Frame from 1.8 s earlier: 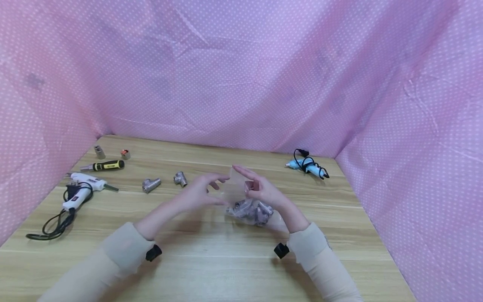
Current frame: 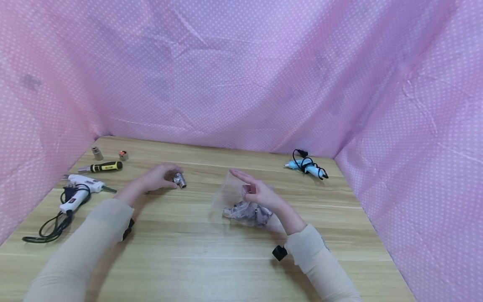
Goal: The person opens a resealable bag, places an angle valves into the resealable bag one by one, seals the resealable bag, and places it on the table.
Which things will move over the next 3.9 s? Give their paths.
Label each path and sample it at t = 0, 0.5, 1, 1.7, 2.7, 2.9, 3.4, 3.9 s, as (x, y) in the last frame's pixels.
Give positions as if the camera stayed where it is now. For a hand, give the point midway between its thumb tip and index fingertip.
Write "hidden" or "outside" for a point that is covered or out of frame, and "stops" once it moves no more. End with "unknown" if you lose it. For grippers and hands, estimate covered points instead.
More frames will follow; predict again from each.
silver angle valve: (179, 180) (177, 178) (185, 175) (215, 190) hidden hidden hidden hidden
left hand: (176, 180) (174, 177) (181, 175) (213, 193) (214, 194) (202, 188) (168, 179) (146, 184)

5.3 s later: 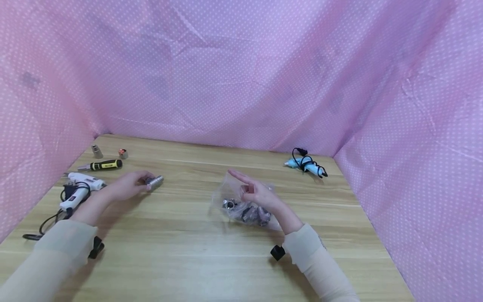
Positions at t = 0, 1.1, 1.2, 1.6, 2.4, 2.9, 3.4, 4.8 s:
silver angle valve: (153, 183) (184, 198) (186, 196) (186, 195) (191, 189) (210, 193) (219, 197) hidden
left hand: (148, 184) (179, 199) (180, 199) (185, 196) (192, 192) (211, 197) (221, 199) (226, 173)

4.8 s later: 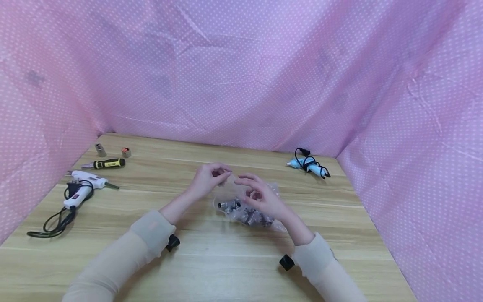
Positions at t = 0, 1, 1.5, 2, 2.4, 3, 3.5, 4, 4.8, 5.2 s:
clear resealable bag of valves: (244, 203) (248, 198) (248, 188) (239, 182) (240, 181) (244, 180) (244, 187) stops
left hand: (229, 173) (226, 171) (221, 159) (212, 145) (212, 147) (221, 150) (229, 155) (226, 157) (222, 161) (229, 165)
right hand: (236, 191) (234, 228) (270, 192) (276, 160) (271, 151) (271, 148) (234, 152) (231, 158) (242, 163) (236, 165)

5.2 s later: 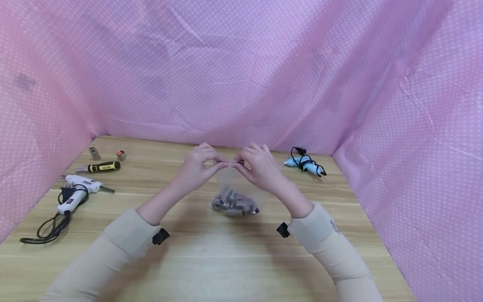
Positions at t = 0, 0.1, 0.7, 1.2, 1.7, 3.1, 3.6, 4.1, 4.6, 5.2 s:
clear resealable bag of valves: (238, 190) (238, 190) (238, 190) (238, 189) (238, 189) (239, 186) (245, 183) (248, 182) (242, 185) (235, 188)
left hand: (225, 165) (224, 165) (218, 167) (216, 165) (215, 164) (219, 179) (228, 196) (228, 199) (218, 204) (215, 204)
right hand: (232, 166) (233, 165) (244, 166) (259, 166) (269, 166) (273, 159) (278, 153) (282, 152) (275, 152) (262, 157)

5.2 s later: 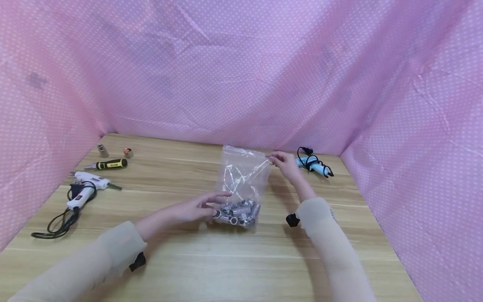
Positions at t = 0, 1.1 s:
right hand: (268, 157) (245, 169)

